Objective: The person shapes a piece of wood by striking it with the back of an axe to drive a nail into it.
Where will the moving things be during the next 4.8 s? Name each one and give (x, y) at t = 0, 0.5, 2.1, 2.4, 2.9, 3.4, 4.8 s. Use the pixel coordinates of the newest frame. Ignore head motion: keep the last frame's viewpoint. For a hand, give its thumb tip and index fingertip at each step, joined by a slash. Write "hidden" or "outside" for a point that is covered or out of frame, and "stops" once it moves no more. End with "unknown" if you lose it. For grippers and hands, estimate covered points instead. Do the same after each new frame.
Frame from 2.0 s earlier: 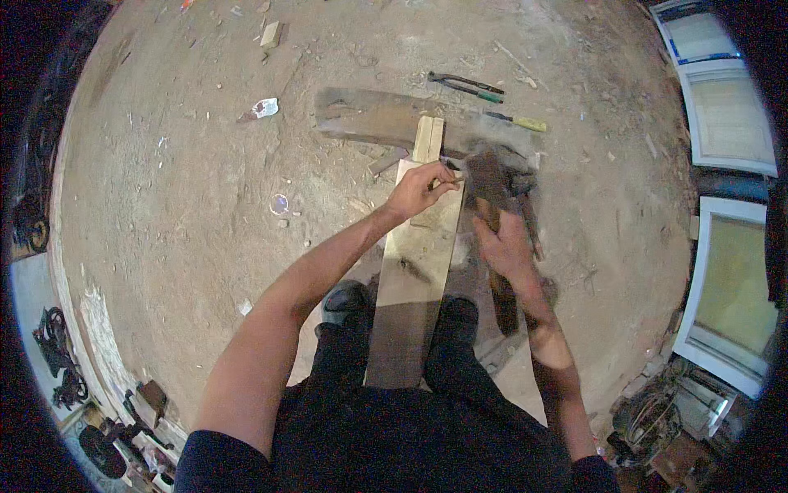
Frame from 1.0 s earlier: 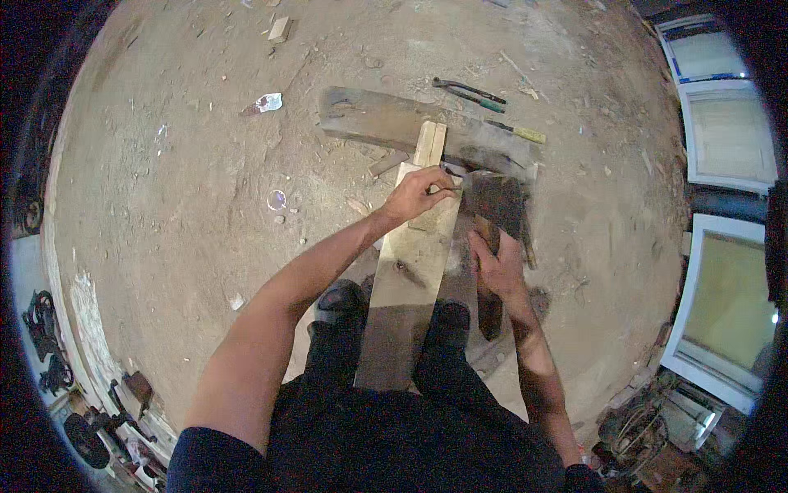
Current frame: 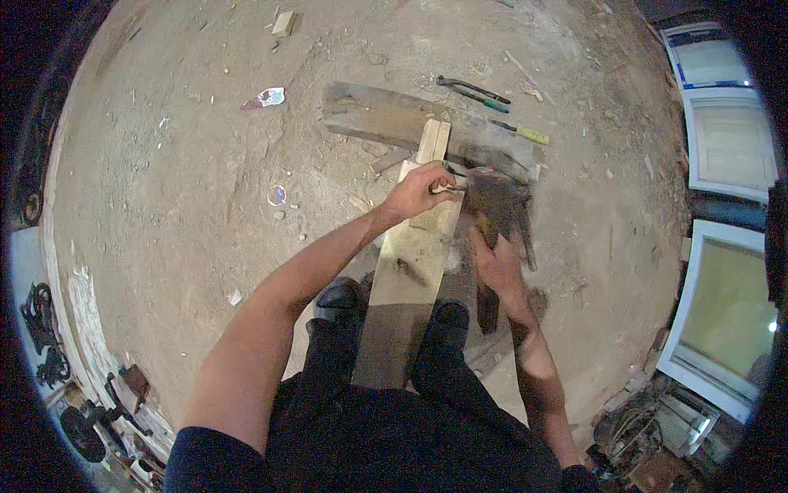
axe with wooden handle: (491, 227) (480, 221) (483, 228) (509, 240) (478, 224) (489, 224) (508, 268)
left hand: (454, 198)/(451, 184) (453, 204)/(448, 171) (451, 211)/(449, 151) (452, 210)/(451, 148) (451, 212)/(450, 150) (451, 208)/(447, 149) (452, 213)/(454, 156)
right hand: (476, 231)/(479, 233) (471, 224)/(478, 236) (474, 233)/(483, 228) (476, 234)/(484, 232) (476, 233)/(485, 223) (476, 233)/(478, 234) (491, 273)/(492, 265)

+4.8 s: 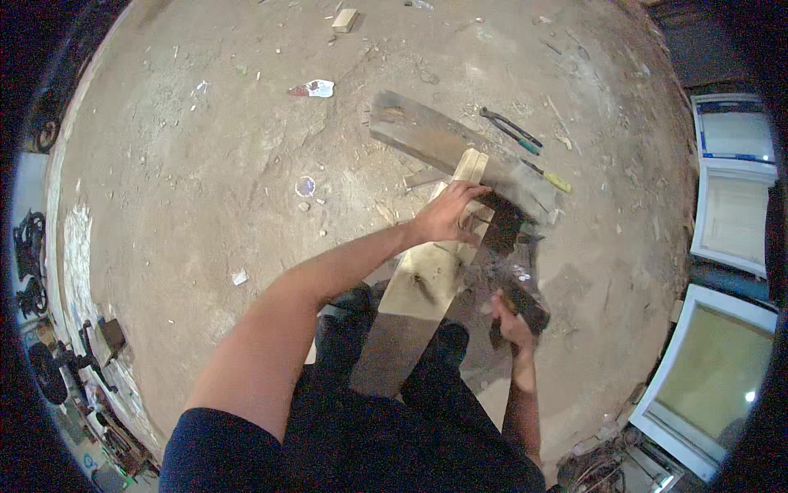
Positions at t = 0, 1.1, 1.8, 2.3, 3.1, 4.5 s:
axe with wooden handle: (513, 301) (505, 261) (495, 293) (490, 296) (489, 308) (489, 308)
left hand: (473, 240)/(487, 187) (474, 238)/(486, 189) (494, 235)/(484, 226) (495, 222)/(469, 223) (499, 206)/(483, 216) (488, 208)/(472, 219)
right hand: (496, 303)/(498, 296) (492, 262)/(495, 264) (493, 303)/(503, 293) (478, 305)/(491, 298) (488, 299)/(501, 304) (490, 293)/(495, 288)

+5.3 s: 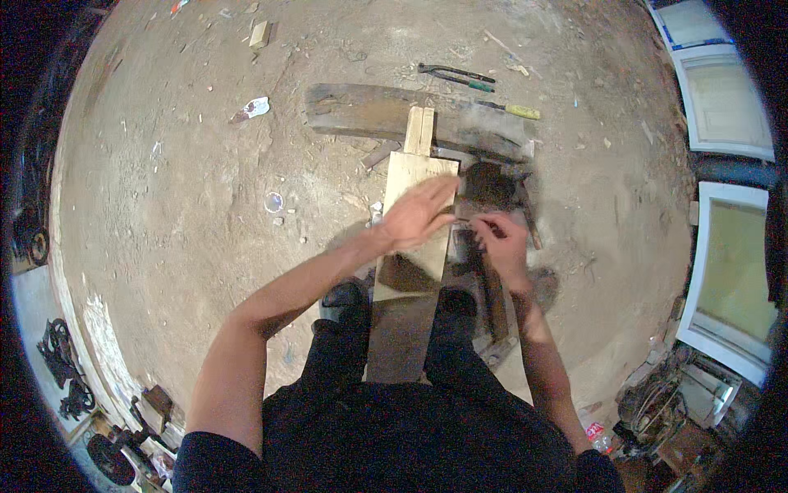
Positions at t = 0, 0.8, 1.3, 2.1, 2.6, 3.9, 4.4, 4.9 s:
axe with wooden handle: (488, 269) (488, 269) (488, 269) (488, 269) (488, 269) (486, 261) (500, 259) (511, 204)
metal nail: (465, 221) (451, 170) stops
left hand: (452, 217)/(460, 186) (421, 201)/(431, 182) (413, 195)/(423, 178) (412, 196)/(425, 179) (420, 193)/(425, 165) (448, 175)/(446, 173) stops
right hand: (476, 221)/(475, 216) (464, 171)/(460, 163) (463, 172)/(458, 163) (462, 174)/(457, 166) (462, 176)/(458, 168) (477, 277)/(491, 259) (491, 266)/(496, 259) (495, 217)/(498, 215)

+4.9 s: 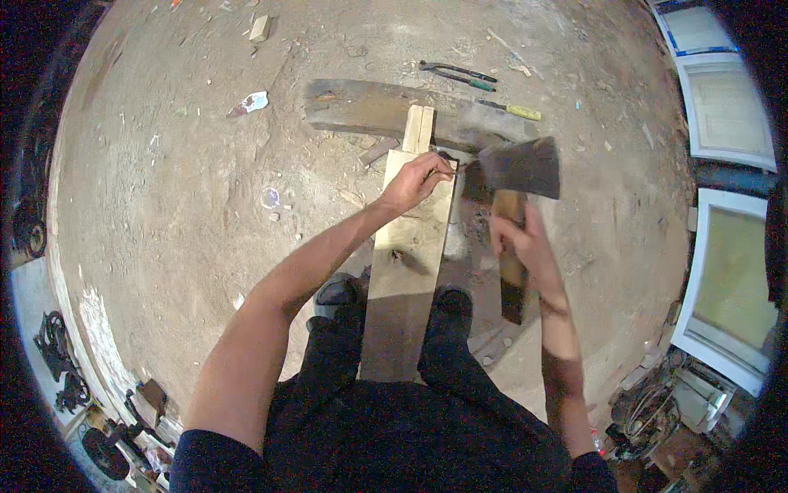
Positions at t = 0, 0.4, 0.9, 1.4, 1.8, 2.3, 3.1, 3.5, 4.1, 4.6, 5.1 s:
axe with wooden handle: (511, 207) (492, 212) (486, 208) (496, 207) (489, 209) (496, 213) (484, 210) (496, 214) (505, 220) (513, 221) (519, 235)
right hand: (494, 219)/(497, 217) (484, 217)/(488, 219) (473, 219)/(477, 218) (477, 214)/(482, 219) (475, 215)/(480, 224) (479, 218)/(483, 225) (475, 220)/(476, 226) (480, 221)/(485, 228) (487, 223)/(491, 231) (487, 222)/(488, 225) (486, 228)/(485, 236)

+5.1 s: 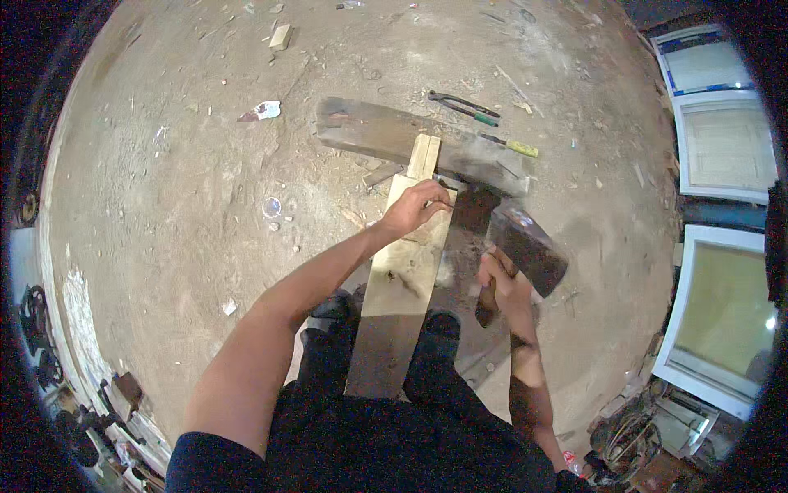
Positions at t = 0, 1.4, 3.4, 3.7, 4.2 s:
axe with wooden handle: (511, 263) (492, 252) (506, 271) (488, 265) (478, 278)
left hand: (446, 208)/(445, 202) (445, 207)/(444, 203) (442, 207)/(444, 201) (440, 212)/(447, 196) (443, 221)/(451, 175)
right hand: (479, 256)/(477, 263) (470, 250)/(470, 259) (478, 272)/(479, 279) (470, 268)/(469, 273) (478, 284)/(492, 281)

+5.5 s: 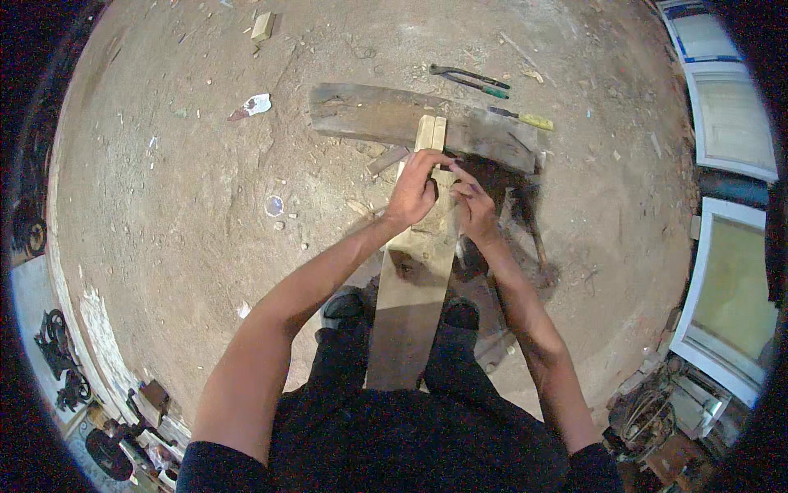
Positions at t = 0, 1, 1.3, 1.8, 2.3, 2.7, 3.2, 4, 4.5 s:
metal nail: (451, 186) (452, 170) (457, 187) (464, 189) (457, 188) (460, 176) (459, 181) stops
right hand: (455, 190)/(454, 187) (457, 151)/(455, 163) (474, 190)/(466, 191) (470, 190)/(469, 188) (469, 198)/(468, 185) (469, 186)/(468, 178) (467, 195)/(465, 185) (461, 191)/(465, 186) (459, 191)/(465, 186)

